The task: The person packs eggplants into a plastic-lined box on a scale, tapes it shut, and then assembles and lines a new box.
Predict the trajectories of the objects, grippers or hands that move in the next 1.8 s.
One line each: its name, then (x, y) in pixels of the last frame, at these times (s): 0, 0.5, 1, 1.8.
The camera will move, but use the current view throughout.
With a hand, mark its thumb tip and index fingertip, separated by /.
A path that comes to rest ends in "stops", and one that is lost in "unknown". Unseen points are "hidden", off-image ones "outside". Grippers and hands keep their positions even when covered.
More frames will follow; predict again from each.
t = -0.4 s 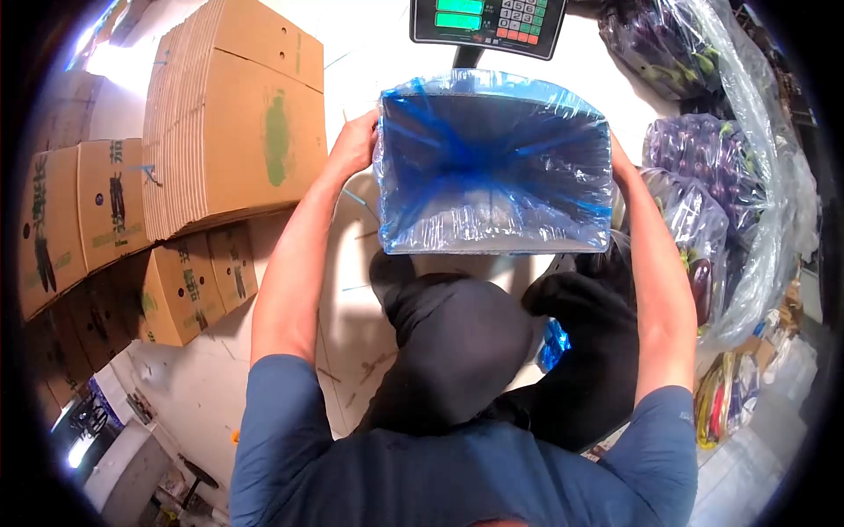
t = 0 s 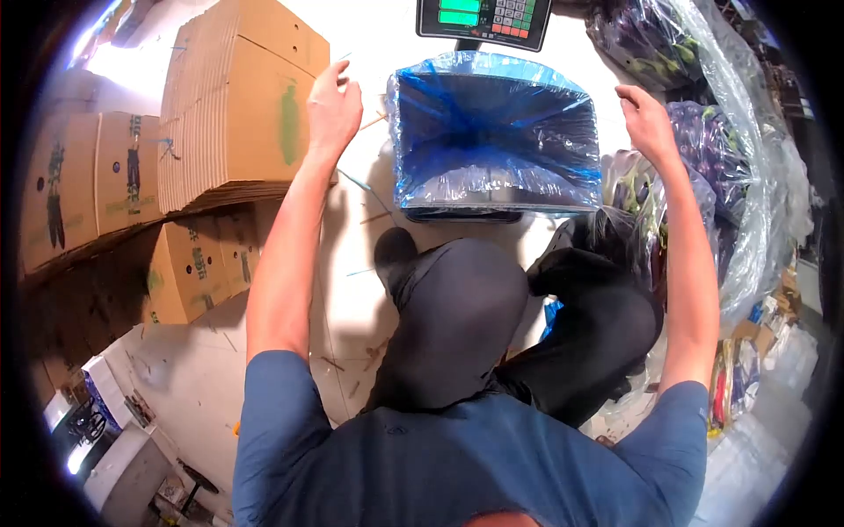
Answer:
left hand: (351, 82)/(346, 63) (453, 206)/(456, 175) (465, 166)/(466, 162) (443, 159)/(442, 152)
right hand: (621, 101)/(615, 88) (525, 193)/(516, 166) (503, 161)/(500, 160) (503, 169)/(499, 168)

